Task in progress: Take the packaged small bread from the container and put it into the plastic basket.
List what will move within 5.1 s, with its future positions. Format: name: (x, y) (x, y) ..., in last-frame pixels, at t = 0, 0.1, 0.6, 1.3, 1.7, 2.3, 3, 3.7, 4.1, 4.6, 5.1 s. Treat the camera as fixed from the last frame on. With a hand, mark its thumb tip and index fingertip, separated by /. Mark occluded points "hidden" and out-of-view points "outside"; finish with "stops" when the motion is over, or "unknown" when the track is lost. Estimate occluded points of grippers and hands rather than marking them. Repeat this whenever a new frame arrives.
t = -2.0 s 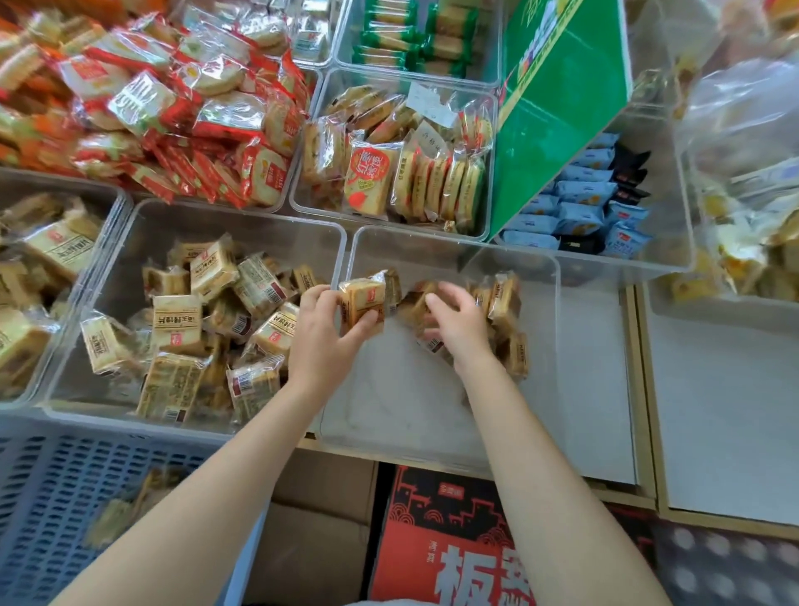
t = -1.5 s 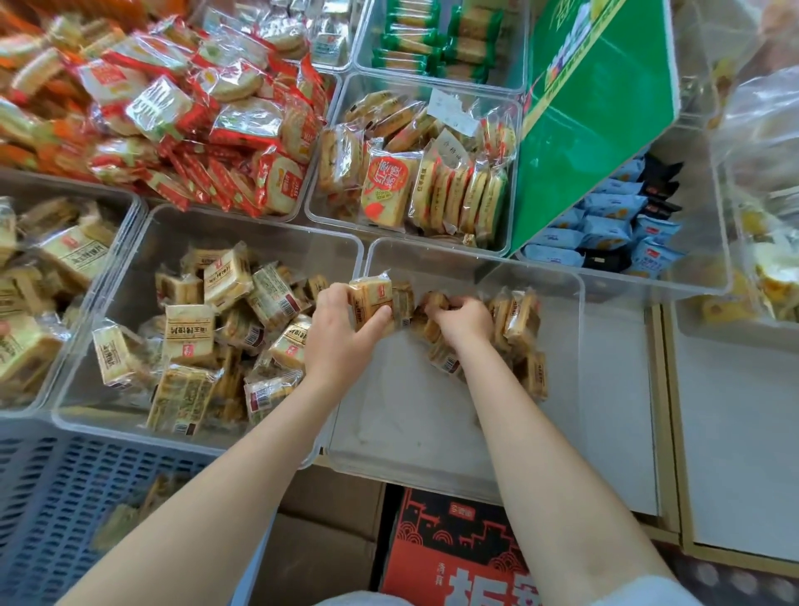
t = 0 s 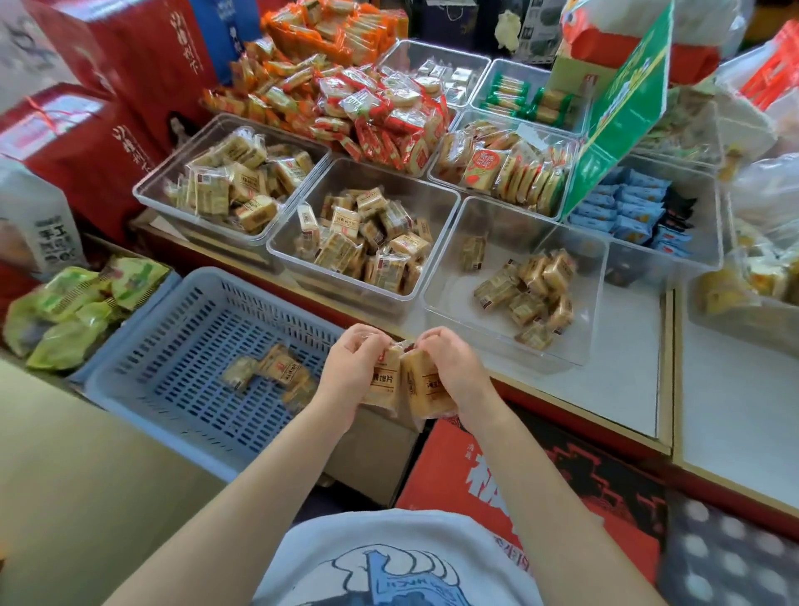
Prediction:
small bread in clear wrapper: (383, 379) (377, 385) (362, 411) (363, 370) (386, 370) (381, 389) (377, 361) (386, 358) (376, 336) (339, 243) hidden
small bread in clear wrapper: (426, 384) (421, 396) (410, 422) (427, 392) (439, 382) (414, 378) (353, 330) (350, 337) (353, 304) (391, 227) (359, 216)
left hand: (382, 339)/(391, 343) (380, 342)/(383, 353) (362, 353)/(371, 371) (375, 342)/(387, 352) (401, 344)/(401, 352) (429, 369)/(418, 363) (368, 324)/(385, 339) (366, 340)/(371, 340) (372, 312)/(365, 304) (353, 245)/(336, 232) (353, 236)/(332, 220)
right hand: (421, 336)/(414, 346) (404, 339)/(399, 350) (388, 366)/(385, 375) (427, 343)/(411, 358) (441, 342)/(442, 352) (425, 329)/(419, 333) (394, 347)/(404, 349) (406, 361)/(410, 346) (399, 322)/(403, 310) (394, 229)/(403, 218) (365, 229)/(373, 212)

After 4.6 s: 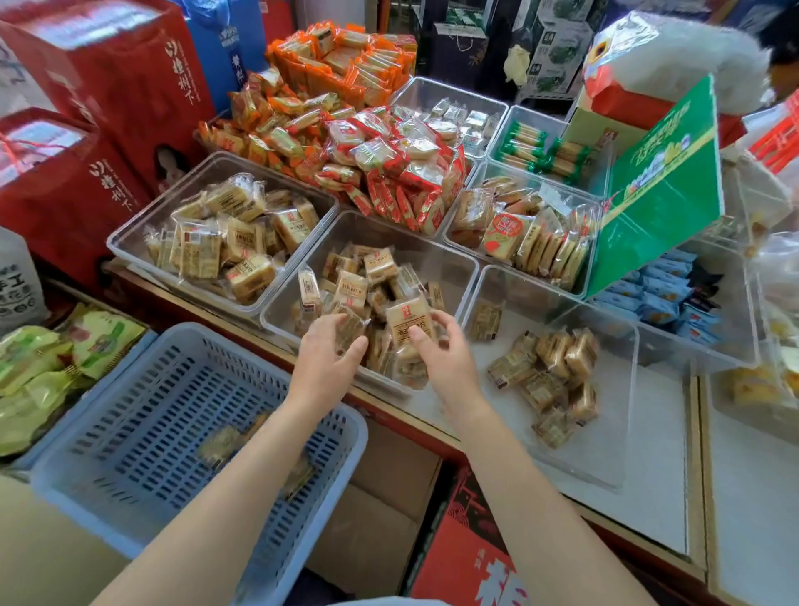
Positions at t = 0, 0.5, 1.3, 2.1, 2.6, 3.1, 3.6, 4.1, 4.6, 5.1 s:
small bread in clear wrapper: (409, 321) (367, 284) stops
small bread in clear wrapper: (484, 321) (484, 321) (484, 321) (498, 352) (493, 367) (493, 369) (459, 405) (371, 437) (265, 419) (243, 409)
small bread in clear wrapper: (582, 352) (582, 352) (582, 352) (582, 352) (586, 347) (547, 365) (482, 462) (373, 505) (275, 454) (239, 461)
left hand: (363, 335)/(343, 312) (361, 313)/(336, 286) (474, 352)/(460, 314) (522, 344)/(500, 326) (511, 358)/(508, 359) (519, 356)/(513, 363) (504, 449)/(473, 404) (394, 480)/(384, 411) (265, 471)/(259, 406) (237, 453)/(229, 399)
right hand: (413, 324)/(424, 309) (374, 302)/(383, 279) (501, 309)/(520, 311) (520, 339)/(507, 335) (572, 342)/(586, 349) (532, 369)/(554, 357) (507, 421)/(501, 424) (416, 457)/(410, 471) (322, 437)/(313, 437) (252, 418)/(249, 423)

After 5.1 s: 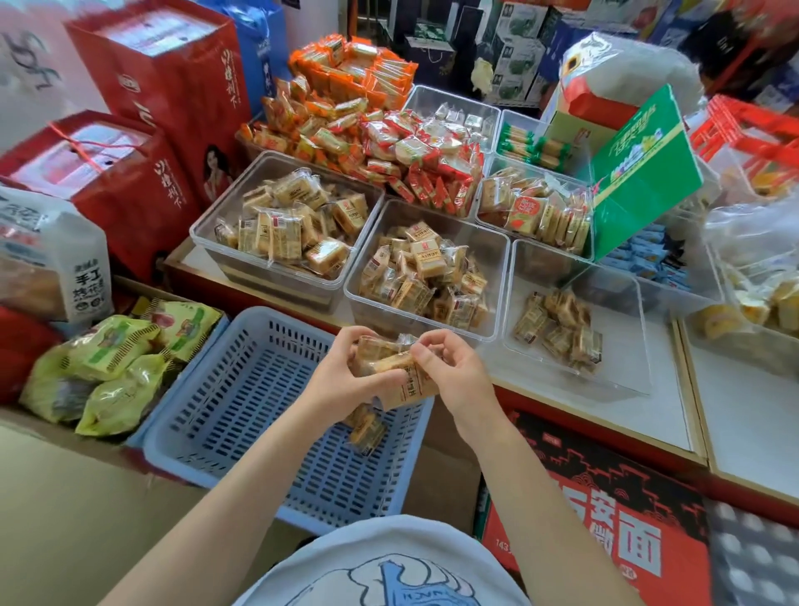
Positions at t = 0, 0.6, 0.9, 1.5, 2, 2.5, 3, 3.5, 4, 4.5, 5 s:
small bread in clear wrapper: (373, 354) (365, 387) (370, 389) (324, 422) (298, 444) (291, 458) (320, 453) (333, 418) (359, 382) (397, 367) (370, 345)
small bread in clear wrapper: (406, 379) (373, 337) (376, 343) (374, 376) (326, 401) (328, 438) (327, 432) (330, 436) stops
left hand: (403, 374)/(379, 338) (369, 336)/(364, 346) (369, 347)/(387, 367) (321, 395)/(317, 399) (297, 434)/(290, 422) (287, 446)/(280, 435) (315, 445)/(310, 434) (331, 392)/(336, 391) (364, 346)/(367, 349) (385, 333)/(389, 335) (363, 343)/(361, 328)
right hand: (415, 343)/(414, 347) (384, 352)/(377, 359) (395, 340)/(391, 343) (391, 362)/(390, 366) (342, 402)/(340, 405) (344, 432)/(343, 436) (336, 422)/(335, 421) (336, 389)/(334, 387) (384, 340)/(384, 349) (419, 316)/(414, 330) (412, 316)/(407, 320)

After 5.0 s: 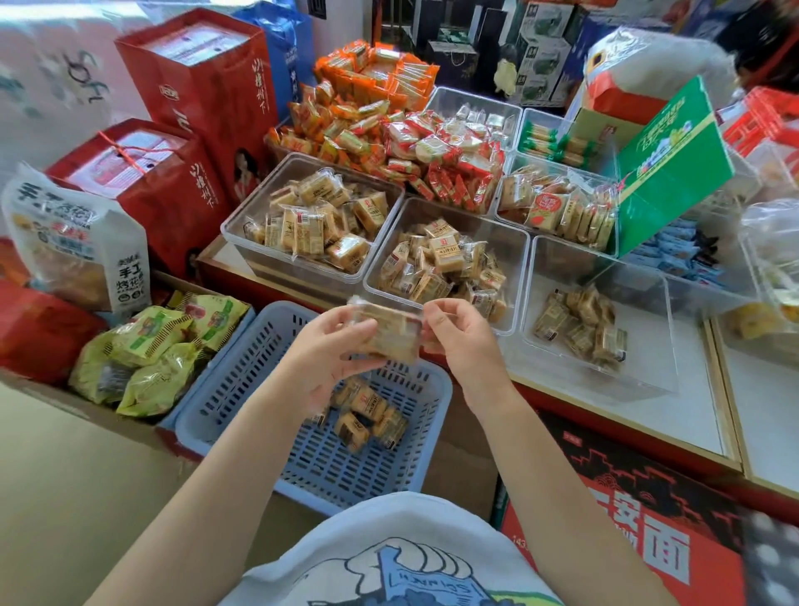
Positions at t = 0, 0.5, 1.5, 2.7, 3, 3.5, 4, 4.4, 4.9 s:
small bread in clear wrapper: (386, 331) (384, 327) (390, 351) (423, 314) (418, 310) (454, 298) (459, 309) stops
left hand: (378, 327)/(378, 315) (382, 332)/(380, 307) (390, 322)/(397, 322) (408, 320)/(415, 323) (408, 304)/(415, 315) (442, 287)/(439, 285) (427, 309)/(405, 286) (496, 310)/(473, 282) (554, 315)/(529, 282)
right hand: (426, 303)/(422, 308) (419, 314)/(413, 315) (413, 326)/(415, 324) (424, 294)/(415, 305) (433, 276)/(421, 295) (459, 289)/(464, 279) (464, 309)/(463, 300) (513, 286)/(512, 289) (545, 314)/(567, 331)

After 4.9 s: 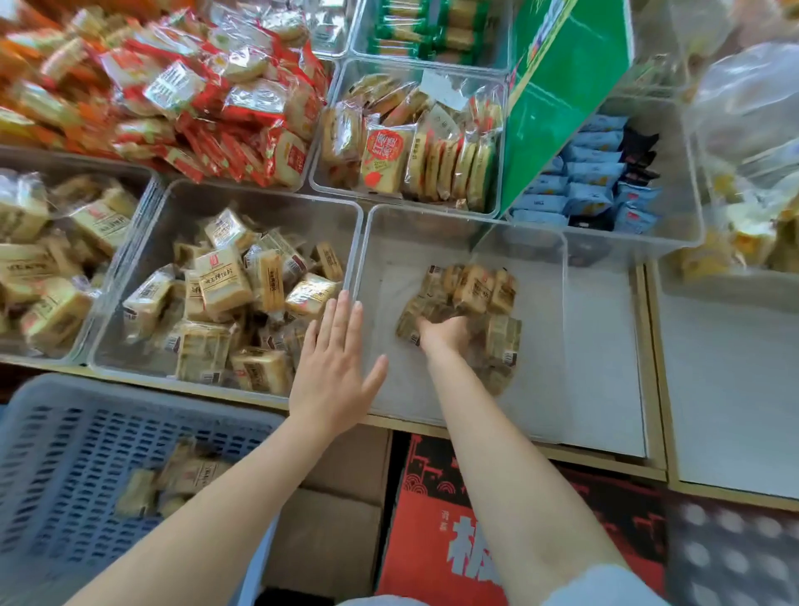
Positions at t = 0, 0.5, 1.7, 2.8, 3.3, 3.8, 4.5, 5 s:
small bread in clear wrapper: (431, 312) (449, 293) (404, 283) (214, 426) (45, 564) (25, 576) outside outside
small bread in clear wrapper: hidden hidden (421, 292) (232, 471) outside outside outside outside
left hand: (382, 352)/(352, 298) (398, 328)/(359, 276) (394, 324)/(359, 272) (211, 458)/(227, 420) outside/(59, 531) outside outside outside
right hand: (413, 312)/(452, 321) (454, 285)/(453, 294) (409, 276)/(444, 287) (213, 431)/(241, 419) (105, 514)/(100, 533) (99, 514)/(84, 529) outside outside

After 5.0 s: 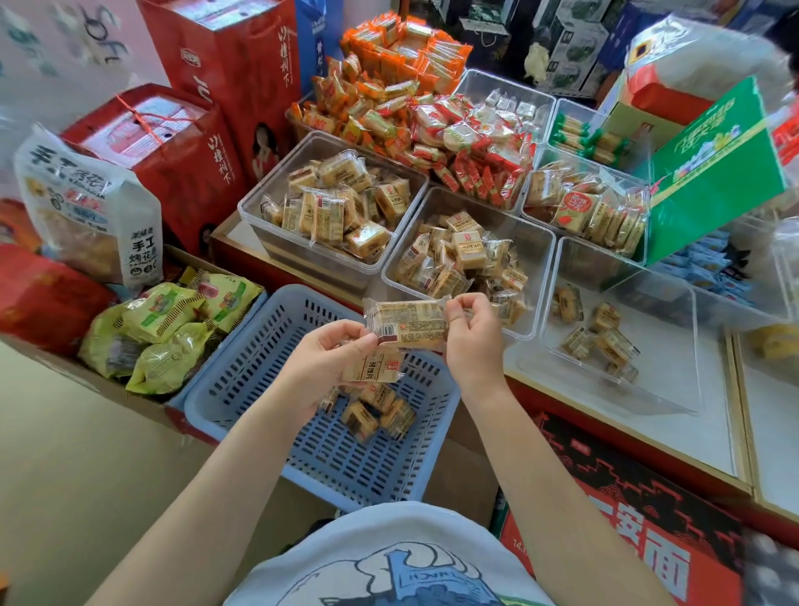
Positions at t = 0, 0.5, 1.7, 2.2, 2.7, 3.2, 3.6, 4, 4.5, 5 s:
small bread in clear wrapper: (408, 324) (428, 377) (439, 395) (449, 397) (457, 401) (469, 397) (473, 356) (484, 297) (446, 235) (436, 237)
small bread in clear wrapper: (373, 365) (380, 384) (394, 345) (403, 352) (414, 352) (417, 373) (454, 344) (469, 300) hidden hidden
left hand: (374, 339)/(374, 345) (400, 371)/(396, 373) (367, 323)/(378, 331) (368, 338)/(383, 341) (369, 334)/(368, 344) (439, 373)/(432, 354) (479, 345)/(461, 328) (476, 275)/(482, 299) (432, 271)/(399, 239) (434, 282)/(399, 238)
right hand: (453, 297)/(447, 310) (402, 338)/(398, 342) (422, 336)/(427, 339) (441, 337)/(434, 342) (458, 335)/(452, 340) (446, 333)/(445, 340) (491, 292)/(477, 309) (481, 273)/(463, 295) (439, 245)/(451, 217) (432, 243)/(460, 226)

